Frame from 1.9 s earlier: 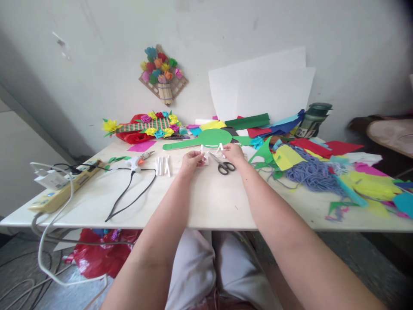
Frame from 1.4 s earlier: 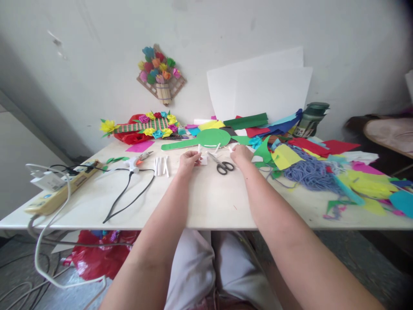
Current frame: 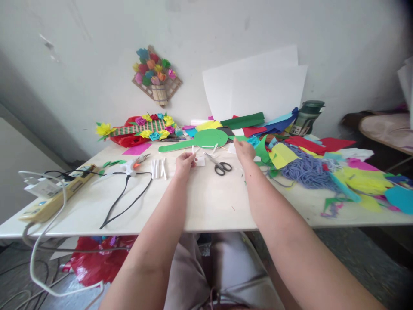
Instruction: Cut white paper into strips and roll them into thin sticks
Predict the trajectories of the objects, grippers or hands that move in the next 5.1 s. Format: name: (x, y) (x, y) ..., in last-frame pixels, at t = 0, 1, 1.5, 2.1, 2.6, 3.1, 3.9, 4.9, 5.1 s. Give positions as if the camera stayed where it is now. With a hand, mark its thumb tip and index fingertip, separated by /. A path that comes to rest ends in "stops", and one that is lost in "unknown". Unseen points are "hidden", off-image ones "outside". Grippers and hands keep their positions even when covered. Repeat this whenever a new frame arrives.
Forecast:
thin white paper stick: (215, 148) (215, 148) (215, 148) (214, 146) (215, 145) (210, 144) hidden (203, 156) (194, 153)
left hand: (197, 153)/(195, 156) (192, 157)/(191, 158) (193, 156)/(192, 154) (192, 153)/(191, 154) (191, 155)/(190, 155) (195, 158)/(198, 154) (195, 157)/(196, 147) (198, 156)/(199, 153) (192, 151)/(192, 148)
right hand: (235, 140)/(235, 147) (216, 164)/(212, 161) unknown

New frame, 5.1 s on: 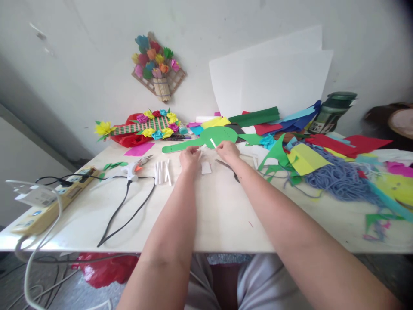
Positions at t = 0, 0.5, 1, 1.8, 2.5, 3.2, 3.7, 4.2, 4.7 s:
black-handled scissors: (232, 171) (232, 171) (232, 171) (232, 171) (232, 171) (232, 171) (232, 171) (230, 169) (226, 158)
small white paper piece: (206, 168) (206, 168) (206, 168) (212, 159) (214, 157) (212, 155) (188, 142) (187, 149) (187, 148)
thin white paper stick: (214, 143) (202, 157) hidden hidden hidden hidden hidden hidden hidden
left hand: (199, 152)/(198, 149) (193, 156)/(193, 154) (201, 156)/(197, 154) (196, 158)/(200, 157) (205, 158)/(201, 154) (214, 151)/(212, 155) (189, 139)/(188, 142) (185, 147)/(187, 148) (186, 148)/(187, 151)
right hand: (217, 150)/(216, 150) (204, 155)/(206, 160) (202, 163)/(203, 156) (211, 169)/(209, 157) (214, 151)/(210, 150) (212, 146)/(209, 148) (242, 158)/(240, 154) (242, 176)/(235, 171) (228, 165)/(225, 163)

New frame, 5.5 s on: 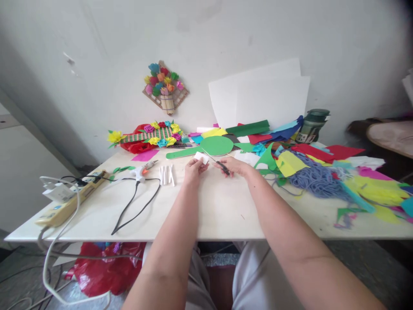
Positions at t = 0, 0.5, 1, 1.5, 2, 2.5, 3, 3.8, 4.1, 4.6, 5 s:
right hand: (211, 164)/(219, 168) (212, 165)/(216, 169) (212, 168)/(218, 171) (213, 168)/(218, 171) (210, 171)/(215, 172) stops

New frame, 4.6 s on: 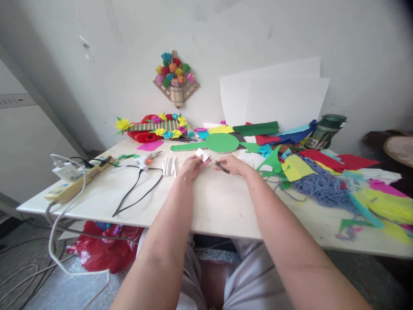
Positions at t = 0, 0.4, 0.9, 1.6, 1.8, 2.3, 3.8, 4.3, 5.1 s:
right hand: (213, 170)/(214, 169) (213, 169)/(215, 169) (213, 170)/(214, 167) (213, 168)/(212, 166) (212, 169)/(212, 163) (213, 169)/(213, 159) (210, 168)/(213, 156) (210, 169)/(211, 165) (215, 165)/(216, 156)

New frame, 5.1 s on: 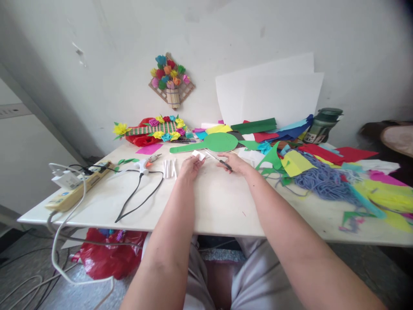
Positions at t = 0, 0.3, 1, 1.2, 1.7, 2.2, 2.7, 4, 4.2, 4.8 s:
black-handled scissors: (221, 161) (220, 160) (222, 152) (224, 152) (223, 153) (217, 159) (215, 161) stops
small white paper piece: (199, 155) (200, 155) (198, 152) (207, 158) (194, 151) (199, 151) stops
left hand: (200, 156)/(198, 154) (200, 155)/(201, 154) (199, 151)/(199, 153) (208, 155)/(208, 158) (194, 148)/(193, 152) (201, 151)/(199, 154) stops
right hand: (215, 165)/(216, 156) (215, 163)/(214, 162) (217, 155)/(216, 150) (218, 152)/(218, 149) (216, 155)/(218, 154) (211, 162)/(214, 162) (211, 167)/(213, 164) stops

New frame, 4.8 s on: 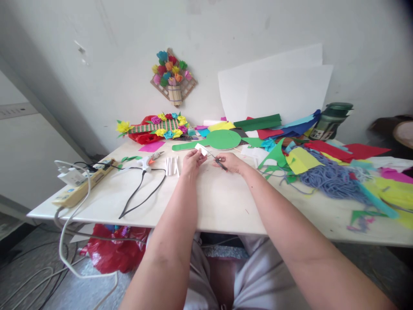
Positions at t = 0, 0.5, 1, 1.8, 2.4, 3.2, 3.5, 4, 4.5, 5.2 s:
small white paper piece: (201, 149) (202, 149) (202, 150) (201, 149) (202, 150) (205, 151) (205, 151) (205, 151) (209, 153) (208, 154)
left hand: (202, 148)/(200, 152) (203, 149)/(200, 152) (202, 148)/(200, 153) (202, 148)/(200, 154) (203, 148)/(200, 154) (206, 151)/(202, 155) (207, 151)/(203, 155) (206, 152)/(202, 155) (211, 154)/(206, 156) (208, 156)/(206, 155)
right hand: (213, 166)/(214, 165) (213, 166)/(214, 164) (212, 165)/(214, 164) (212, 165)/(214, 163) (212, 165)/(212, 157) (213, 165)/(214, 151) stops

